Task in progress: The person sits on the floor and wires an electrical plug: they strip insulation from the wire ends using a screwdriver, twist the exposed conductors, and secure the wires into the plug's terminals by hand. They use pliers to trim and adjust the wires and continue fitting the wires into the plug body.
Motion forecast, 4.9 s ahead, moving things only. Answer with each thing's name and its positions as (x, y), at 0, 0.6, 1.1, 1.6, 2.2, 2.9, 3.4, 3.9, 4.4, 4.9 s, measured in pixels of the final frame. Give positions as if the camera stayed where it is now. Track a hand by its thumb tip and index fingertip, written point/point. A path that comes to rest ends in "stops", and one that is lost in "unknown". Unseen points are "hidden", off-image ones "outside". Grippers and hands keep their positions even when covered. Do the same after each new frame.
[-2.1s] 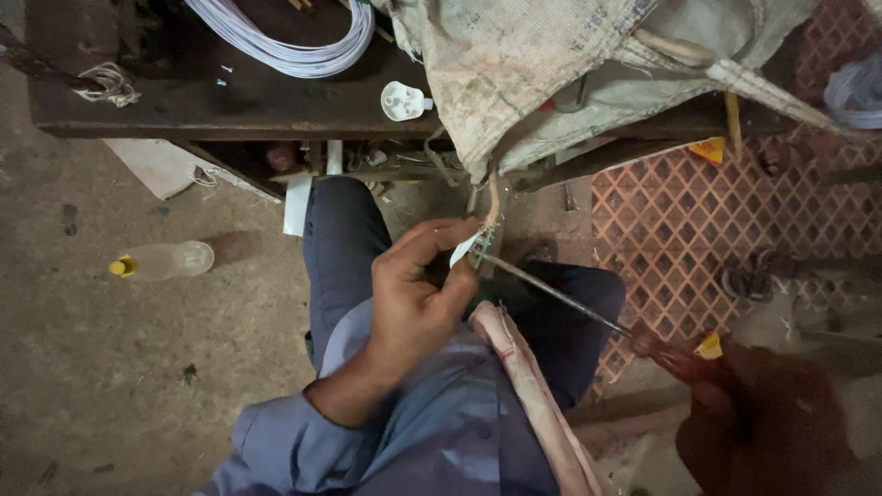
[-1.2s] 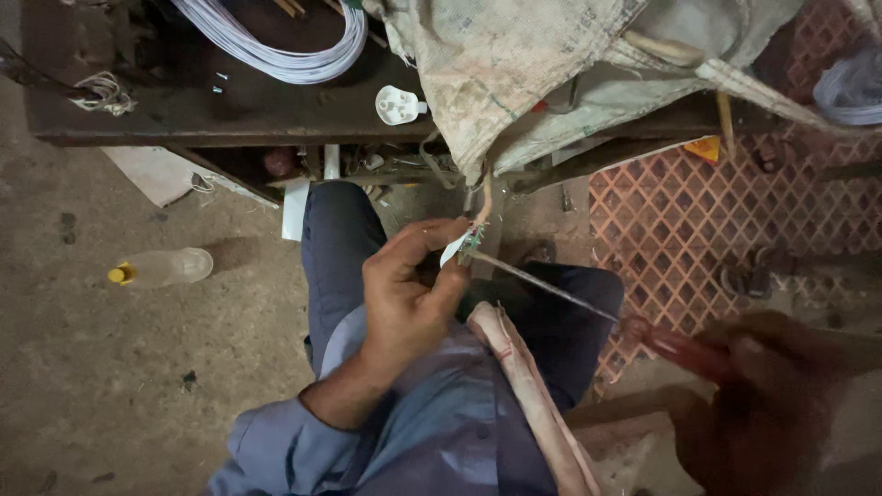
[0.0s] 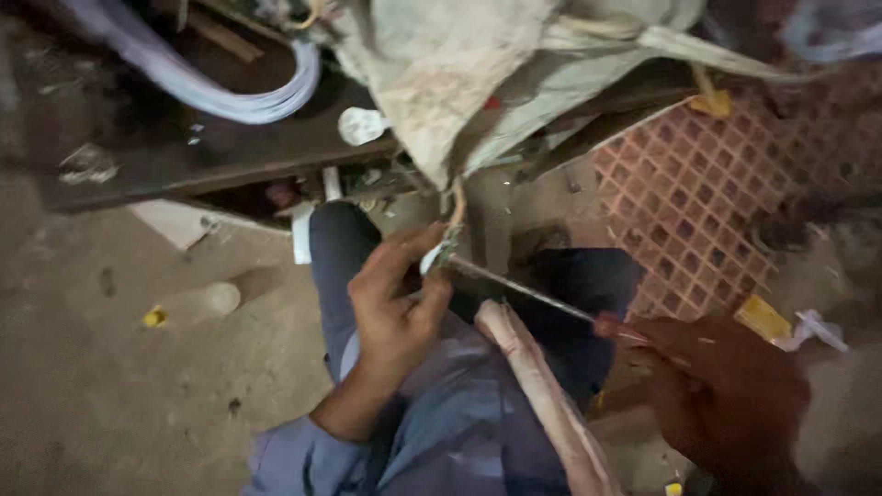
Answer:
white plug body: (436, 255) (468, 253) (467, 252) (462, 250) (461, 253) (457, 252) (462, 251) (458, 256) (462, 254) (468, 261)
red-handled screwdriver: (593, 320) (761, 385) (508, 295) (523, 298) (532, 230) (533, 231) (544, 231) (545, 238) (549, 244) (550, 252)
beige power cord with coloured wires: (458, 211) (480, 197) (476, 192) (473, 198) (470, 174) (478, 176) (486, 179) (482, 191) stops
left hand: (433, 270)/(432, 237) (469, 285)/(464, 222) (473, 288)/(466, 226) (471, 284)/(463, 225) (460, 274)/(464, 221) (452, 261)/(462, 220) (449, 271)/(462, 221) (462, 285)/(461, 251) (465, 279)/(461, 243) (462, 272)/(469, 245)
right hand: (641, 350)/(630, 331) (652, 309)/(674, 286) (484, 271)/(482, 249) (496, 289)/(481, 263) (492, 247)/(481, 218) (483, 242)/(480, 224) (492, 242)/(489, 226) (499, 250)/(497, 238) (500, 252)/(506, 245) (504, 255)/(497, 245)

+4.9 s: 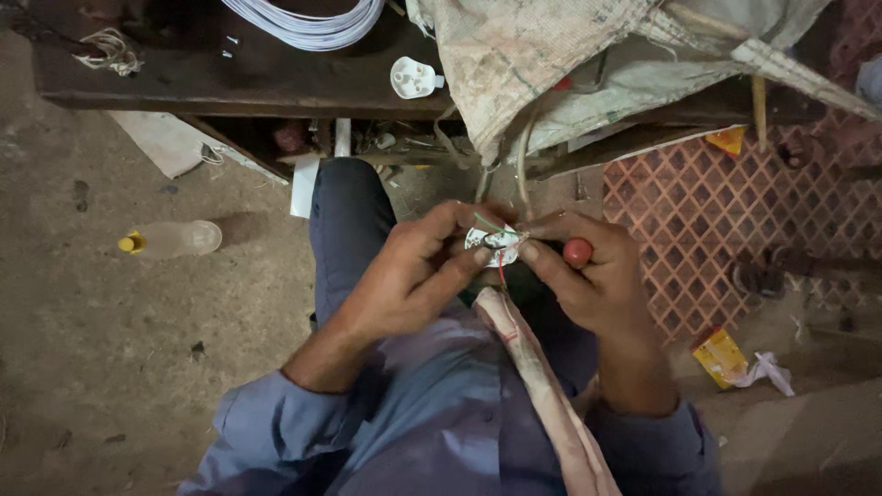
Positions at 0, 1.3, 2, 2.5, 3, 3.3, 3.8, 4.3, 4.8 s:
white plug body: (492, 245) (500, 253) (504, 249) (505, 249) (508, 250) (516, 247) (504, 240) stops
red-handled screwdriver: (577, 252) (583, 261) (565, 267) (578, 269) (582, 272) (587, 269) (576, 266) (571, 271) (574, 275)
left hand: (486, 255)/(499, 229) (481, 248)/(508, 196) (488, 238)/(490, 200) (491, 262)/(503, 202) (492, 266)/(493, 205) (504, 275)/(508, 238) (497, 277)/(517, 262) (505, 278)/(503, 269) (496, 277)/(496, 270)
right hand: (528, 246)/(524, 235) (533, 254)/(533, 238) (503, 276)/(515, 229) (519, 276)/(525, 232) (522, 275)/(534, 239) (532, 266)/(541, 231) (521, 266)/(527, 226) stops

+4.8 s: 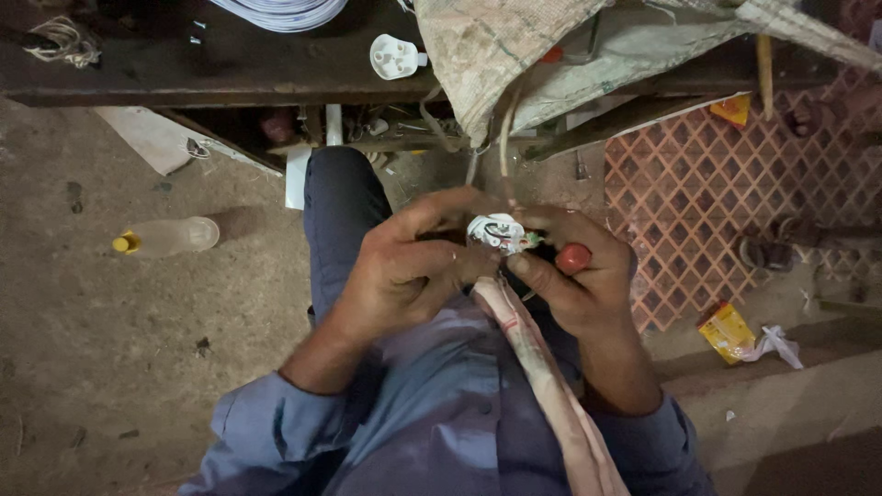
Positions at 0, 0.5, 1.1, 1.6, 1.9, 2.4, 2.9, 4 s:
white plug body: (496, 233) (489, 221) (480, 213) (487, 217) (489, 218) (492, 221) (498, 226) (485, 221)
red-handled screwdriver: (572, 259) (569, 253) (568, 256) (556, 266) (559, 266) (564, 260) (552, 254) (553, 254)
left hand: (490, 265)/(489, 258) (468, 242)/(463, 233) (456, 236)/(452, 230) (470, 241)/(450, 237) (469, 243)/(450, 239) (469, 249)/(449, 241) (470, 237)/(466, 224) (466, 241)/(456, 231)
right hand: (516, 256)/(523, 214) (519, 253)/(524, 229) (516, 242)/(527, 233) (510, 241)/(526, 241) (513, 245)/(527, 243) (514, 244)/(537, 227) (503, 255)/(515, 215) (500, 250)/(502, 216)

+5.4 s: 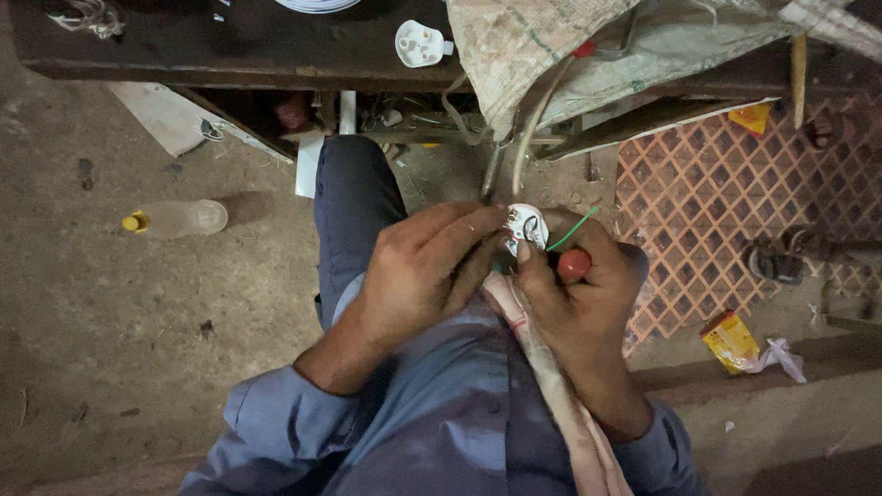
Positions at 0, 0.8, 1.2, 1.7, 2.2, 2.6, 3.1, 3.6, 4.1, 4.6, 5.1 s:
white plug body: (525, 229) (448, 218) (389, 202) (372, 191) (406, 208) (466, 207) (467, 200) (436, 188) (487, 184) (499, 184) (508, 186)
red-handled screwdriver: (573, 265) (535, 247) (556, 267) hidden hidden hidden hidden hidden hidden hidden hidden
green-handled pliers: hidden hidden hidden hidden hidden hidden hidden (637, 123) (600, 150) (599, 219) (567, 218)
beige power cord with coloured wires: (520, 163) (488, 191) (451, 203) (437, 181) (463, 186) (499, 170) (499, 185) (480, 193) (508, 217) (513, 221) (520, 230)
left hand: (495, 245)/(497, 214) (412, 216)/(416, 218) (348, 196)/(356, 185) (337, 180)/(346, 175) (374, 199)/(381, 191) (442, 215)/(433, 188) (447, 217)/(437, 191) (409, 191)/(412, 170) (470, 209)/(468, 153) (484, 210)/(484, 162) (505, 221)/(501, 159)
right hand: (524, 243)/(535, 222) (500, 245)/(509, 215) (584, 225)/(577, 228) (757, 67)/(781, 46) outside (638, 6)/outside (626, 48)/outside (677, 120)/(667, 107) (640, 134)/(592, 134) (586, 243)/(616, 222) (579, 267)/(603, 231)

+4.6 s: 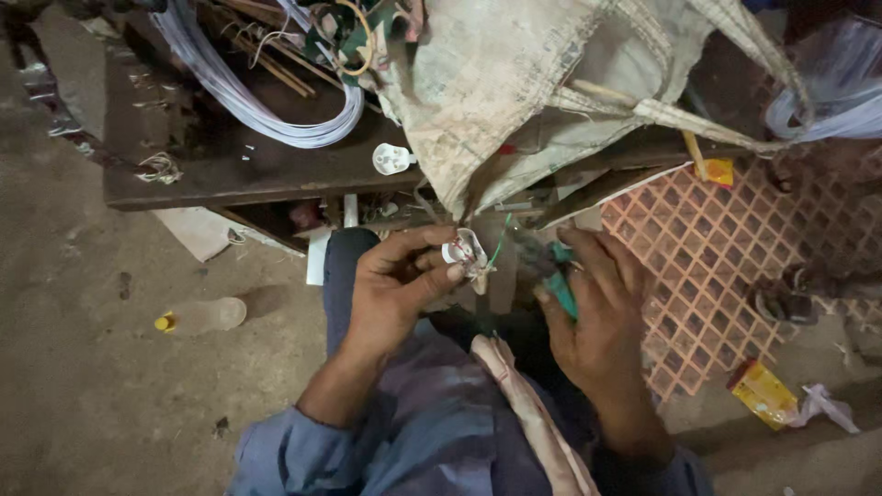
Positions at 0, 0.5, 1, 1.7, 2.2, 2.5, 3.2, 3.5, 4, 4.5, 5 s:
white plug body: (464, 251) (469, 251) (476, 266) (478, 258) (469, 268) (472, 265) (481, 258) (479, 259) (472, 258) (465, 260) (474, 266)
green-handled pliers: (551, 270) (523, 272) (513, 269) (523, 279) (513, 286) (511, 281) (530, 299) (528, 303) (552, 315) (531, 307) (522, 318)
left hand: (455, 273)/(450, 235) (471, 279)/(461, 231) (478, 287)/(473, 242) (479, 278)/(479, 245) (482, 279)/(477, 262) (480, 280)/(473, 260) (479, 276)/(473, 260) (480, 276)/(474, 260) (465, 272)/(471, 257) (455, 268)/(461, 257) (468, 275)/(471, 264)
right hand: (544, 291)/(565, 271) (541, 312)/(553, 279) (531, 302)/(542, 269) (520, 308)/(520, 294) (501, 309)/(523, 300) (513, 307)/(534, 296) (523, 320)/(523, 305) (524, 329)/(526, 318) (561, 345)/(523, 347) (530, 333)/(540, 302) (518, 339)/(520, 331)

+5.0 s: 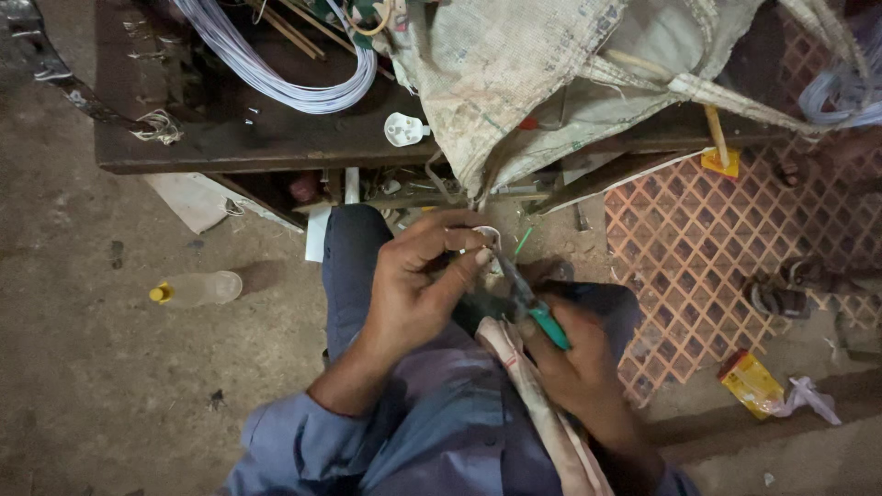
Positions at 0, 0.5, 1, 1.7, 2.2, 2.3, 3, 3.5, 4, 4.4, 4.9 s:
white plug body: (488, 247) (481, 242) (491, 253) (501, 260) (503, 263) (504, 262) (430, 257) (484, 257) (507, 259) (514, 267) (522, 264)
green-handled pliers: (531, 302) (567, 252) (533, 235) (541, 232) (559, 237) (559, 236) (634, 202) (645, 153) (648, 137) stops
beige power cord with coloured wires: (496, 268) (504, 264) (498, 190) (505, 190) (502, 190) (503, 189) (476, 232) (494, 202) (503, 185) (493, 189) (502, 193)
left hand: (481, 256)/(485, 244) (459, 247)/(471, 237) (472, 258)/(474, 256) (485, 259)/(480, 260) (485, 257)/(482, 257) (484, 257)/(481, 257) (412, 257)/(416, 251) (459, 264)/(463, 260) (478, 262)/(481, 257) (482, 265)/(488, 261) (484, 276)/(487, 246)
right hand: (526, 323)/(527, 315) (541, 276)/(540, 270) (482, 284)/(502, 233) (490, 288)/(509, 240) (490, 282)/(514, 242) (490, 284)/(516, 244) (596, 208)/(615, 228) (612, 143)/(636, 130) (491, 281)/(515, 230) (502, 290)/(525, 246) (509, 294)/(542, 247)

